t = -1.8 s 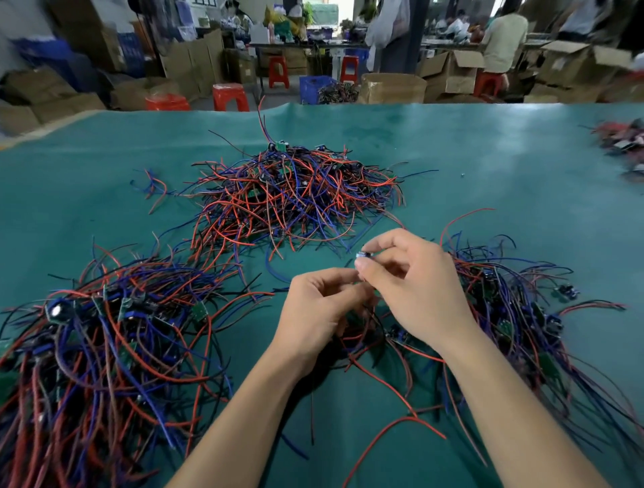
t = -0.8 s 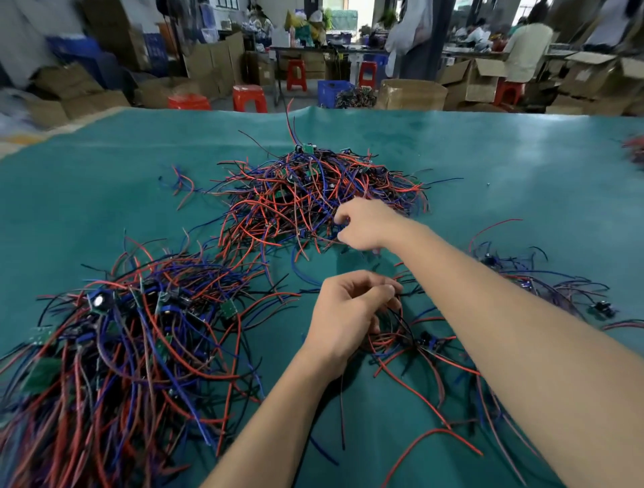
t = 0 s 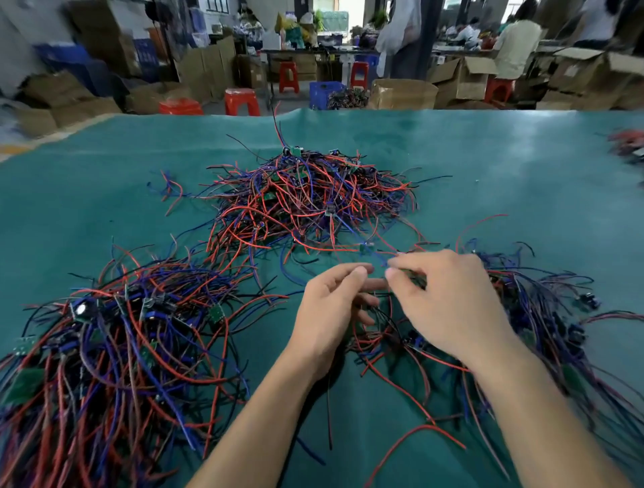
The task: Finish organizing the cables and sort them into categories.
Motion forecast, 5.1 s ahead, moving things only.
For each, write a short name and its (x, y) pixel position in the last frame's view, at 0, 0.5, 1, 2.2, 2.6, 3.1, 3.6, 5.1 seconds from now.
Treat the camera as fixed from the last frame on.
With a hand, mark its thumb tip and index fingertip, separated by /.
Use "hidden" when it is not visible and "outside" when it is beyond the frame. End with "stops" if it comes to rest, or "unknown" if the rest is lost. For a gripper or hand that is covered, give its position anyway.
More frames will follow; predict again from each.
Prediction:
small circuit board with colored wires: (367, 249) (360, 256) (357, 270) (466, 234) (388, 278) (399, 285) (391, 269) (213, 300)
left hand: (360, 271)/(374, 272) (355, 258)/(376, 275) (362, 278)/(377, 274) (362, 270)/(381, 270) (397, 291)/(393, 304) (392, 294)/(396, 306) (385, 287)/(397, 301) (355, 266)/(369, 269)
right hand: (391, 268)/(386, 266) (394, 269)/(378, 267) (369, 347)/(357, 365) (466, 228)/(451, 223) (392, 263)/(394, 271) (508, 225)/(512, 231) (382, 269)/(385, 258) (389, 232)/(395, 231)

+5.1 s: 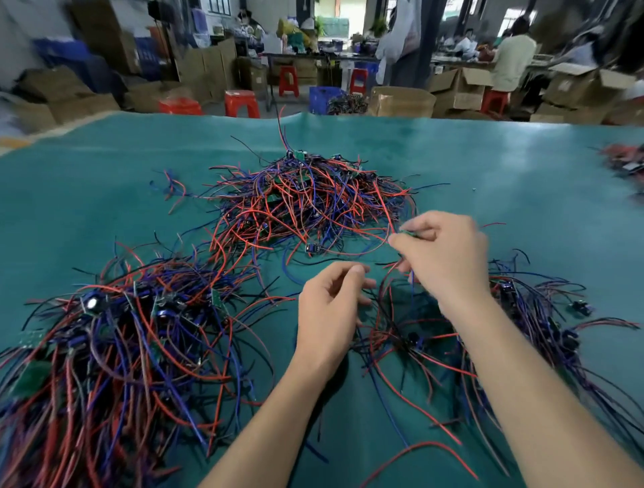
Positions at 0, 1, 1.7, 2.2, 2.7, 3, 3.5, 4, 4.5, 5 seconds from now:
small circuit board with colored wires: (408, 235) (387, 271) (384, 273) (363, 260) (461, 216) (354, 154) (202, 294) stops
small circuit board with colored wires: (313, 249) (313, 249) (313, 249) (313, 249) (313, 249) (313, 249) (310, 247) (377, 203) (360, 266) (353, 253)
left hand: (358, 269)/(371, 272) (395, 292)/(396, 307) (371, 283)/(382, 296) (355, 276)/(367, 286) (387, 289)/(393, 304) (382, 301)/(395, 304) (369, 301)/(380, 305) (361, 289)/(362, 287) (365, 266)/(380, 274) (356, 255)/(372, 251)
right hand: (391, 237)/(397, 236) (386, 269)/(387, 281) (421, 244)/(430, 258) (502, 225)/(503, 229) (448, 215)/(441, 222) (340, 148)/(335, 158) (311, 256)/(300, 247) (372, 210)/(380, 204) (372, 286)/(369, 261) (376, 285)/(382, 264)

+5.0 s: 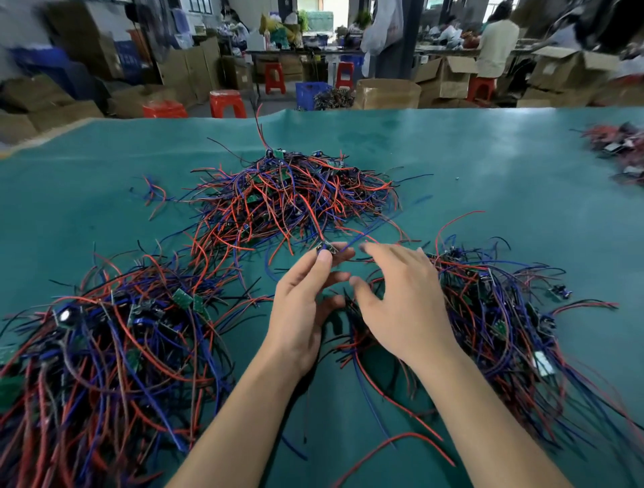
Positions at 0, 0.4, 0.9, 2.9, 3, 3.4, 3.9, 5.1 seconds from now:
small circuit board with colored wires: (325, 250) (307, 252) (346, 269) (105, 333) stops
left hand: (332, 251)/(349, 246) (308, 247)/(326, 252) (350, 267)/(359, 279) unknown
right hand: (357, 280)/(363, 258) (358, 266)/(358, 260) (362, 255)/(356, 278) (113, 265)/(168, 274) (213, 231)/(228, 232) (296, 224)/(287, 219) (360, 241)/(363, 231) (364, 187)/(360, 193)

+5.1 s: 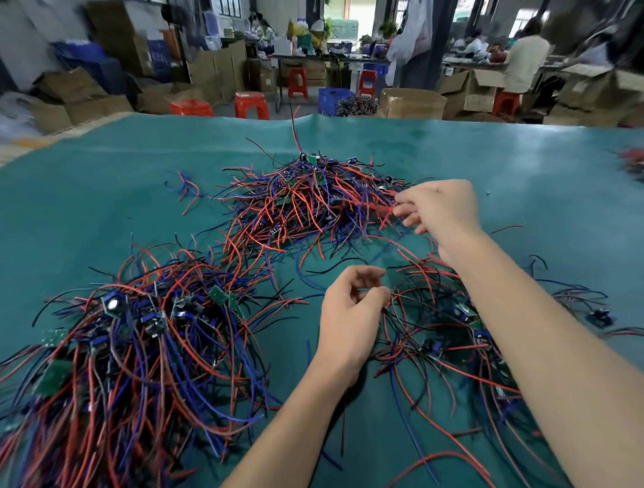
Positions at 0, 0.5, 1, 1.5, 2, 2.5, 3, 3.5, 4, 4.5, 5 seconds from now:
small circuit board with colored wires: (399, 204) (389, 272) (411, 269) (433, 282) (420, 294) (402, 276) (479, 256) (581, 178) (525, 244) (481, 297) (481, 297)
small circuit board with colored wires: hidden hidden hidden hidden hidden hidden hidden hidden (390, 236) (417, 208) (389, 280)
left hand: (387, 294)/(389, 278) (382, 276)/(395, 286) (400, 295)/(404, 286) (409, 311)/(420, 306) (408, 301)/(418, 304) (386, 288)/(400, 288) (415, 306)/(421, 314) (407, 306)/(418, 304) (393, 300)/(403, 298) (382, 282)/(389, 278) (387, 290)/(404, 290)
right hand: (401, 197)/(397, 202) (393, 326)/(379, 343) (420, 276)/(417, 280) (436, 272)/(438, 259) (434, 273)/(432, 267) (496, 247)/(517, 230) (481, 240)/(477, 237) (588, 148)/(576, 170) (381, 251)/(387, 232) (418, 211)/(420, 216) (395, 284)/(397, 293)

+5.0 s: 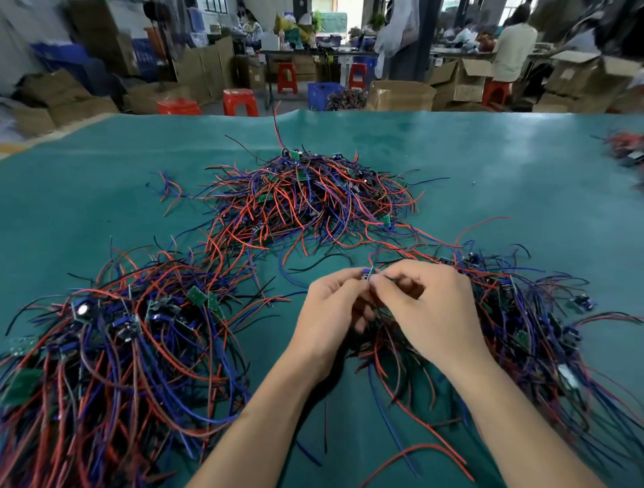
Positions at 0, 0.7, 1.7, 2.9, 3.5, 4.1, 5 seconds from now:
small circuit board with colored wires: (368, 274) (378, 278) (370, 272) (450, 253) hidden hidden hidden
small circuit board with colored wires: (385, 220) (385, 220) (385, 220) (385, 220) (395, 195) (386, 264) (380, 267)
left hand: (368, 284)/(384, 284) (380, 274)/(400, 294) (366, 273)/(386, 280) (383, 297)/(394, 293) (377, 297)/(389, 290) (389, 279)/(392, 279) (382, 280)/(400, 284)
right hand: (375, 278)/(377, 286) (380, 275)/(369, 275) (500, 226)/(505, 228) (433, 244)/(443, 241) (396, 196)/(390, 187) (398, 271)/(415, 249) (391, 250)/(407, 221)

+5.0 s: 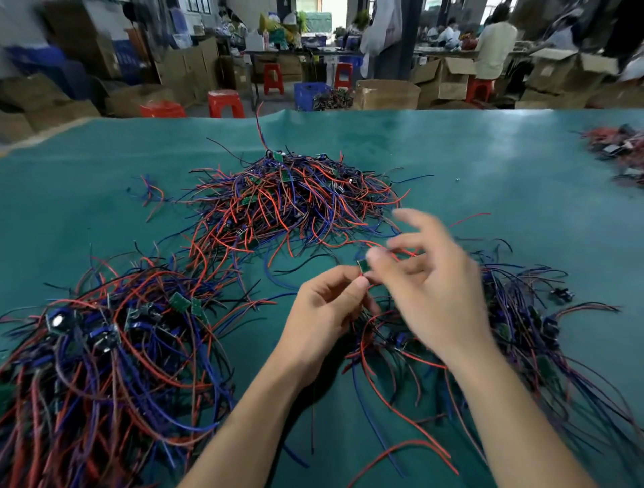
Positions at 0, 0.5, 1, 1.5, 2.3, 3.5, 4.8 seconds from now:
small circuit board with colored wires: (363, 266) (547, 180) (463, 294) (463, 294) (463, 294) hidden hidden
small circuit board with colored wires: hidden hidden hidden (344, 201) (340, 274) (357, 271) (357, 258)
left hand: (365, 279)/(383, 282) (377, 291)/(384, 299) (361, 291)/(371, 288) (360, 291)/(371, 287) (335, 265)/(351, 261) (369, 283)/(372, 280) (361, 280)/(371, 284)
right hand: (373, 248)/(388, 220) (546, 169)/(545, 156) (382, 218)/(372, 221) (352, 203)/(340, 198) (350, 294)/(335, 281) (363, 262)/(362, 261) (359, 256)/(363, 232)

